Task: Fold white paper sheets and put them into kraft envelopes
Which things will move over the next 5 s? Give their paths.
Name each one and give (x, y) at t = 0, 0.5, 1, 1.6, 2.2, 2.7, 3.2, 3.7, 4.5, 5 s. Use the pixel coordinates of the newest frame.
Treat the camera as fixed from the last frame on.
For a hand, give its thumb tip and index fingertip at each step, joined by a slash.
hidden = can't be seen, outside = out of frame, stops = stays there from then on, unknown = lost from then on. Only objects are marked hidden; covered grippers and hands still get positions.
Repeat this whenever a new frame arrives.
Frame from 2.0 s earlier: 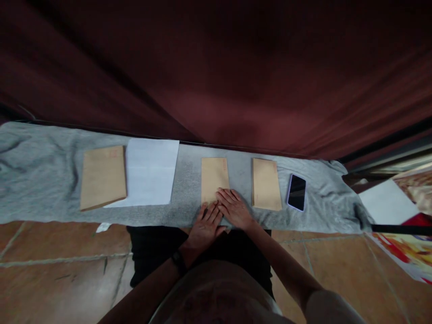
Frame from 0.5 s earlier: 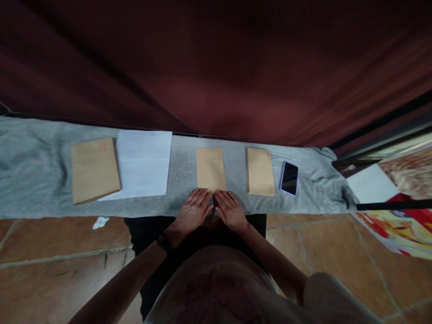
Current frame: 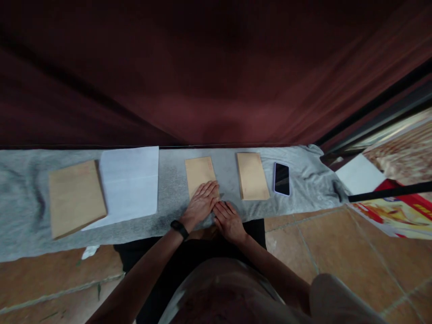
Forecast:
kraft envelope: (201, 177) (201, 177) (201, 177) (201, 177) (201, 177) (202, 182) (205, 180) (216, 166) (200, 181) (200, 181)
left hand: (216, 199)/(219, 187) (218, 181)/(215, 167) (214, 190)/(212, 174) (213, 191)/(215, 177) (200, 210)/(198, 198) (200, 202)/(197, 196) (200, 204)/(196, 194) (204, 193)/(201, 189) (198, 199)/(192, 193) (207, 187)/(208, 176)
right hand: (215, 220)/(210, 209) (214, 219)/(209, 206) (214, 218)/(210, 207) (215, 218)/(210, 206) (219, 211)/(212, 202) (218, 207)/(214, 196) (221, 197)/(222, 191) (224, 193)/(219, 187) (213, 216)/(208, 203) (212, 218)/(206, 206)

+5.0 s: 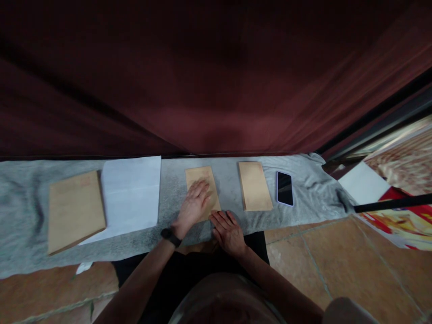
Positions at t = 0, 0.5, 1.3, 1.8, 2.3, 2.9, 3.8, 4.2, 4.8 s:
kraft envelope: (203, 192) (203, 192) (203, 192) (203, 192) (203, 192) (202, 191) (214, 191) (207, 193) (206, 192)
left hand: (209, 198)/(211, 186) (214, 191)/(217, 180) (208, 237)/(210, 217) (205, 239)/(204, 219) (196, 227)/(199, 218) (199, 215)/(189, 202) (215, 215)/(209, 206) (200, 219)/(195, 205) (207, 203)/(208, 192)
right hand: (214, 231)/(208, 218) (215, 230)/(208, 217) (214, 230)/(208, 217) (216, 229)/(211, 216) (215, 230)/(212, 215) (215, 228)/(211, 214) (218, 211)/(216, 218) (224, 219)/(220, 221) (223, 230)/(215, 219)

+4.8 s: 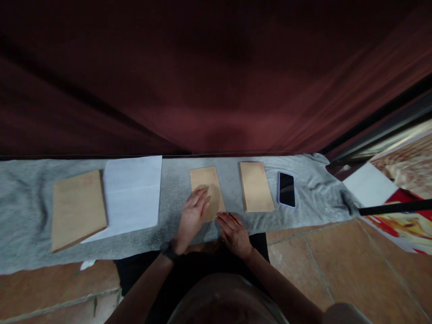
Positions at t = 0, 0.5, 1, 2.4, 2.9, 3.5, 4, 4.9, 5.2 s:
left hand: (207, 204)/(209, 193) (218, 192)/(219, 180) (216, 213)/(222, 201) (205, 207)/(201, 207) (210, 222)/(213, 230) (214, 232)/(216, 213) (216, 239)/(213, 215) (209, 239)/(208, 217) (208, 239)/(206, 218)
right hand: (223, 231)/(214, 220) (222, 231)/(214, 219) (222, 231)/(215, 219) (222, 207)/(218, 200) (225, 212)/(220, 202) (216, 229)/(212, 214) (216, 235)/(215, 217) stops

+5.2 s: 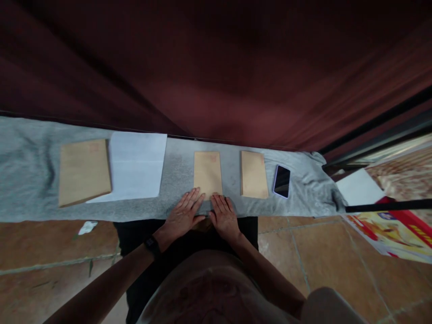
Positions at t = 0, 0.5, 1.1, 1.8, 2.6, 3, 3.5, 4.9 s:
kraft envelope: (208, 175) (208, 175) (205, 175) (214, 168) (213, 174) (213, 173) (215, 172) (214, 176)
left hand: (204, 215)/(204, 196) (200, 200)/(197, 186) (205, 193)/(200, 182) (216, 192)/(213, 189) (205, 193)/(204, 187) (204, 196)/(206, 186) (202, 195)/(201, 182) (224, 168)/(227, 159)
right hand: (210, 213)/(210, 198) (212, 212)/(214, 198) (212, 209)/(214, 194) (224, 189)/(220, 192) (224, 192)/(226, 196) (223, 193)/(226, 194) (223, 195)/(227, 196) (226, 193)/(226, 188)

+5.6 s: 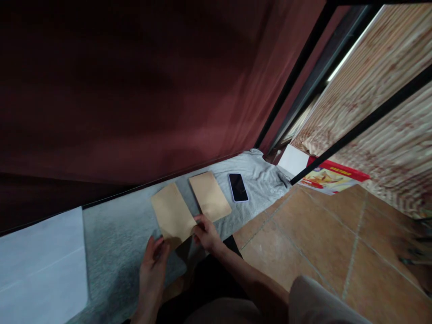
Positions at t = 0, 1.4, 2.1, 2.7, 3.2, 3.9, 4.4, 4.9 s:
kraft envelope: (173, 214) (210, 196) stops
left hand: (168, 242)/(156, 235) (206, 221)/(203, 209) (206, 224)/(202, 208) (207, 226)/(208, 212) (209, 226)/(212, 215) (207, 221)/(207, 207) (135, 260)/(129, 245) (81, 285)/(73, 283)
right hand: (192, 228)/(192, 223) (227, 209)/(224, 206) (228, 210)/(225, 207) (228, 209)/(227, 206) (228, 209)/(227, 207) (227, 210)/(227, 208) (210, 234)/(206, 225) (190, 243)/(180, 238)

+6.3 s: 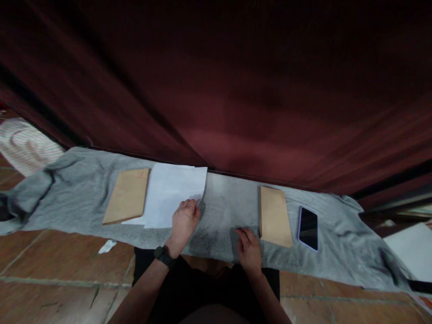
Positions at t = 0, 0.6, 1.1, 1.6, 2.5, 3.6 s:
white paper sheet: (173, 195) (217, 215) (220, 212) stops
left hand: (194, 210)/(196, 211) (240, 236)/(245, 228) (203, 219)/(203, 211) (201, 210)/(203, 201) (202, 205)/(204, 199) (218, 198)/(215, 187)
right hand: (242, 240)/(235, 231) (248, 221)/(243, 220) (245, 221)/(244, 215) (245, 222)/(243, 213) (233, 215)/(231, 203) (229, 214)/(233, 202)

